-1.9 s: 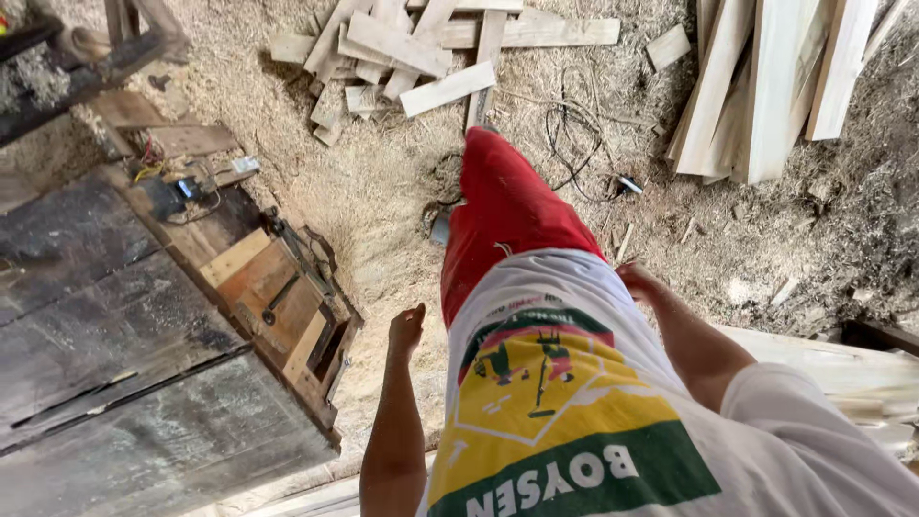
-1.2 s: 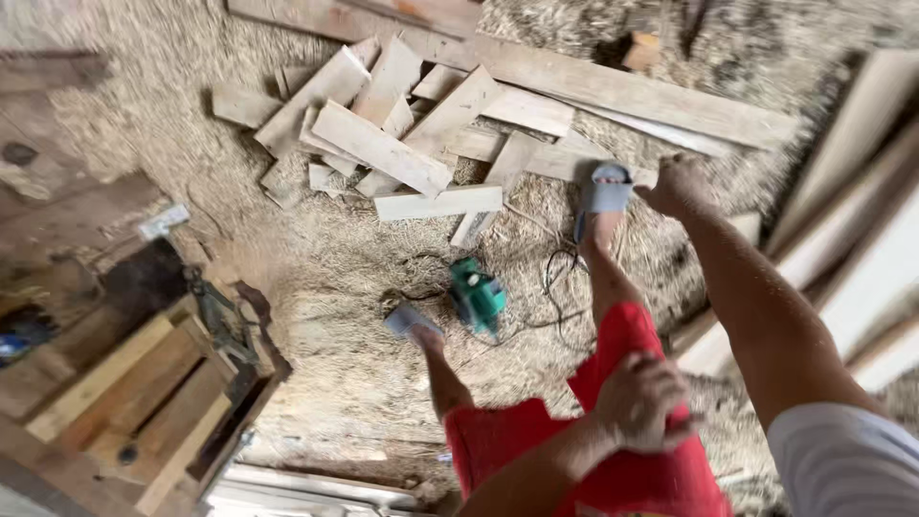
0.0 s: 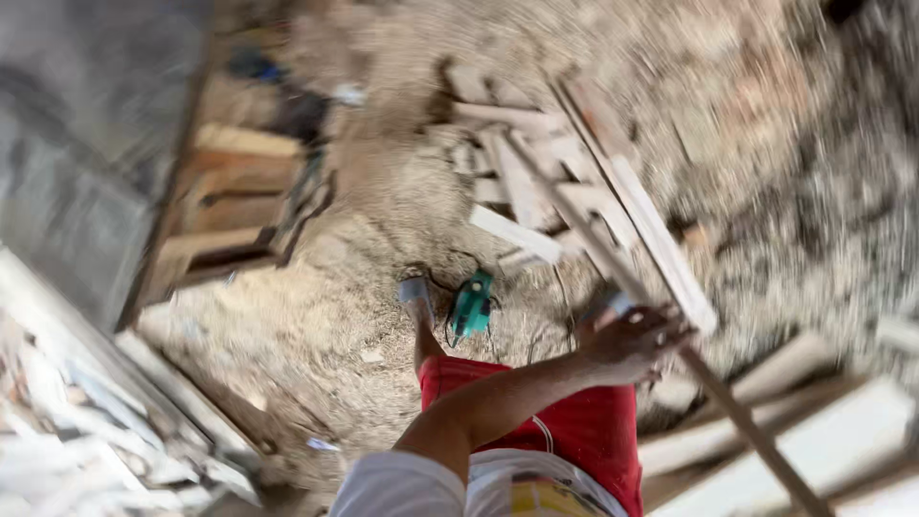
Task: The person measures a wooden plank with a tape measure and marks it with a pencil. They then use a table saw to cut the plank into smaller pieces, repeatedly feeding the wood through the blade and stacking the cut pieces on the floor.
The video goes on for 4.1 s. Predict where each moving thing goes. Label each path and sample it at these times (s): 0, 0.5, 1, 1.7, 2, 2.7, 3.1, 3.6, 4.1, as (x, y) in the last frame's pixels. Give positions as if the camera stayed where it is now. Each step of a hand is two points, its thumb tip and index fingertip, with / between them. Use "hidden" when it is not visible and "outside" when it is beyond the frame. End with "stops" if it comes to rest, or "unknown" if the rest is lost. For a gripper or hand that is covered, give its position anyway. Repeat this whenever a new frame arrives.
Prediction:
long pale yellowish wooden plank: (675, 342) (440, 327) (203, 299) (97, 198) (89, 193) (83, 189) (86, 214) (79, 217) (83, 209)
left hand: (668, 382)/(715, 321) (339, 398)/(344, 363) (137, 366)/(100, 336) (63, 258)/outside (43, 216)/outside (57, 187)/outside (64, 229)/(14, 193) (62, 206)/(7, 177) (64, 174)/(0, 152)
right hand: (761, 451)/(777, 439) (531, 320)/(526, 266) (266, 186)/(233, 106) (84, 5)/outside outside outside (100, 47)/outside (81, 33)/outside (87, 16)/outside

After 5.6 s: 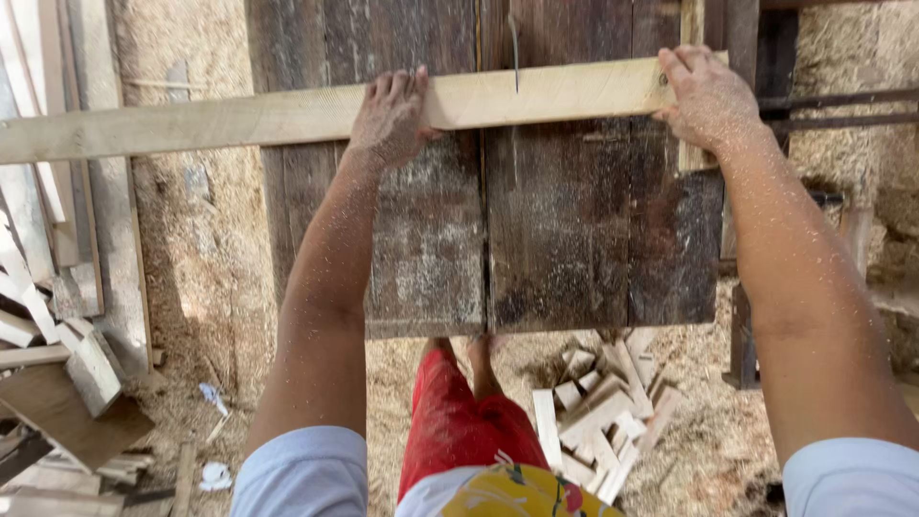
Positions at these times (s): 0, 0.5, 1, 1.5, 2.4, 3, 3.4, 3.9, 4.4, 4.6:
long pale yellowish wooden plank: (359, 111) (352, 185) (349, 183) (368, 160) (359, 138) (278, 199) (423, 275) (420, 258) (458, 157) (461, 152)
short pale wooden piece: hidden hidden hidden hidden hidden (663, 241) (690, 432) hidden hidden hidden
left hand: (457, 138)/(430, 45) (428, 198)/(417, 173) (429, 218)/(427, 147) (448, 195)/(438, 111) (444, 164)/(433, 89) (442, 269)/(453, 203) (548, 333)/(565, 263) (390, 275)/(394, 211) (443, 190)/(424, 110) (440, 187)/(421, 106)
right hand: (641, 111)/(656, 33) (661, 198)/(665, 157) (600, 224)/(630, 158) (633, 174)/(641, 108) (630, 152)/(637, 79) (664, 301)/(718, 264) (660, 459)/(718, 452) (604, 314)/(626, 252) (625, 179)/(660, 102) (597, 167)/(627, 91)

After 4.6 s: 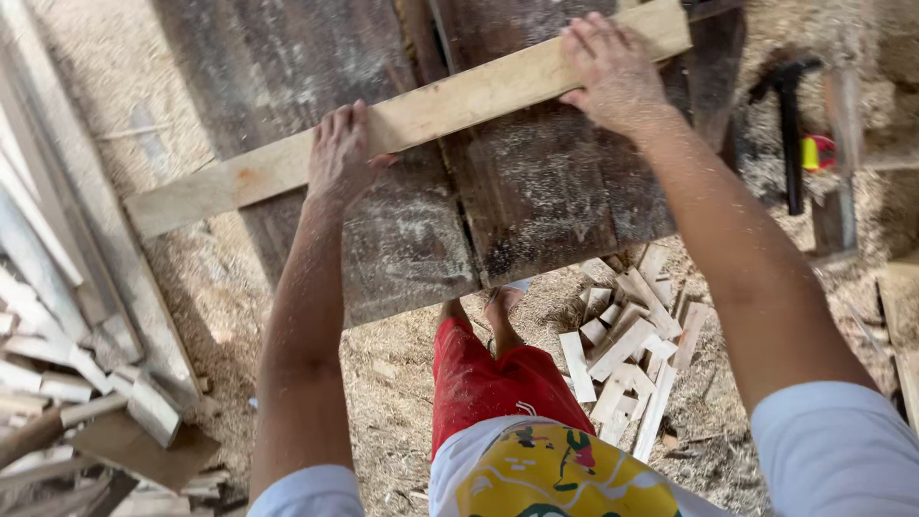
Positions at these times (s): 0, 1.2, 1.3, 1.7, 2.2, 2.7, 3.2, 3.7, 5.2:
long pale yellowish wooden plank: (409, 119) (369, 144) (371, 143) (367, 141) (355, 125) (346, 107) (382, 205) (363, 171) (340, 240)
left hand: (401, 159)/(359, 84) (390, 174)/(341, 100) (394, 172)/(349, 98) (393, 168)/(355, 97) (387, 146)/(345, 72) (380, 128)/(337, 46) (386, 236)/(366, 170) (356, 161)/(344, 146) (382, 248)/(382, 205)
right hand: (546, 98)/(554, 11) (546, 119)/(548, 50) (545, 116)/(545, 50) (544, 110)/(543, 46) (541, 92)/(537, 28) (532, 72)/(529, 3) (561, 126)/(566, 87) (555, 153)/(575, 101) (627, 280)/(646, 233)

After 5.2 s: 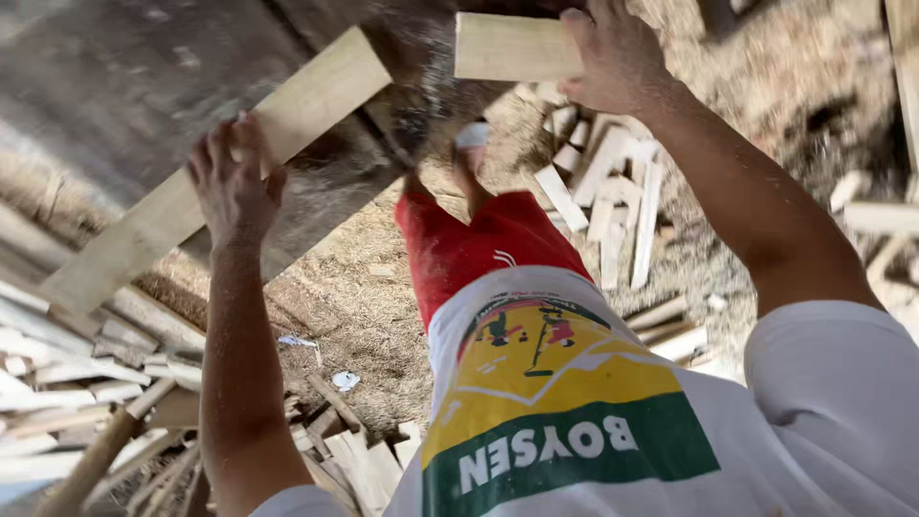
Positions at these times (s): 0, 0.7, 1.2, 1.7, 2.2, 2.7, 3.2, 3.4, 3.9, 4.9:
long pale yellowish wooden plank: (223, 169) (287, 130) (312, 86) outside outside outside outside outside outside outside
short pale wooden piece: (524, 47) (640, 124) hidden hidden hidden hidden hidden hidden hidden hidden
left hand: (280, 160)/(245, 109) (271, 199)/(198, 141) (265, 170)/(186, 116) (253, 56)/outside (263, 67)/outside (212, 35)/outside (187, 1)/outside outside (259, 103)/(174, 22) (219, 42)/outside
right hand: (568, 88)/(575, 17) (558, 66)/(582, 47) outside outside outside outside outside outside outside outside

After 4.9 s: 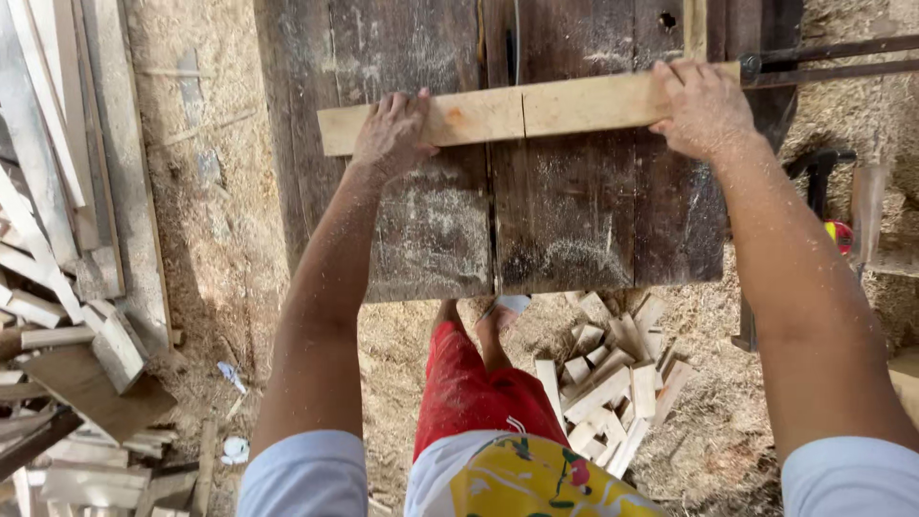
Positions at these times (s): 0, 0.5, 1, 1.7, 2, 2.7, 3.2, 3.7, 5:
long pale yellowish wooden plank: (523, 111) (519, 94) (403, 110) (504, 249) (550, 347) (611, 417) stops
long whitish wooden plank: (629, 445) (629, 445) (629, 445) (629, 445) (629, 445) (629, 445) (629, 445) (629, 445) outside
short pale wooden piece: hidden hidden (596, 81) (502, 261) (544, 352) (635, 478) (635, 478) (635, 478) hidden
left hand: (448, 153)/(435, 67) (446, 129)/(435, 42) (450, 145)/(433, 56) (617, 337)/(595, 325) (631, 469)/(608, 426) (594, 459)/(560, 432) outside outside outside
right hand: (640, 128)/(653, 49) (633, 104)/(646, 14) (631, 114)/(666, 53) (585, 364)/(583, 340) (645, 484)/(628, 467) outside outside outside outside

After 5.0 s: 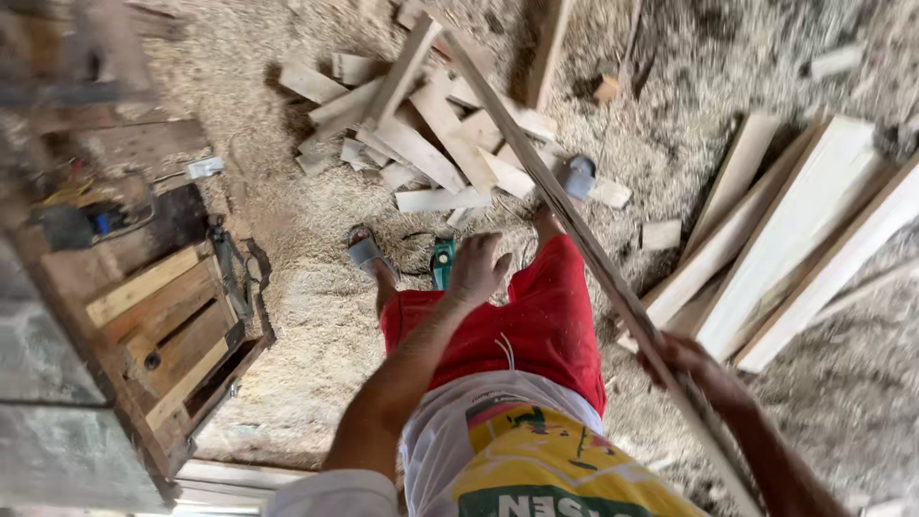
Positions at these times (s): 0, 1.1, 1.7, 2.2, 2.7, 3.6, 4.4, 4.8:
long whitish wooden plank: (603, 273) (141, 452) outside outside outside outside outside outside
left hand: (524, 249)/(511, 222) (183, 500)/(127, 490) outside outside (49, 512)/outside (44, 504)/outside (50, 499)/outside (31, 500)/outside
right hand: (652, 338)/(629, 342) (109, 306)/(14, 247) outside outside outside outside outside outside

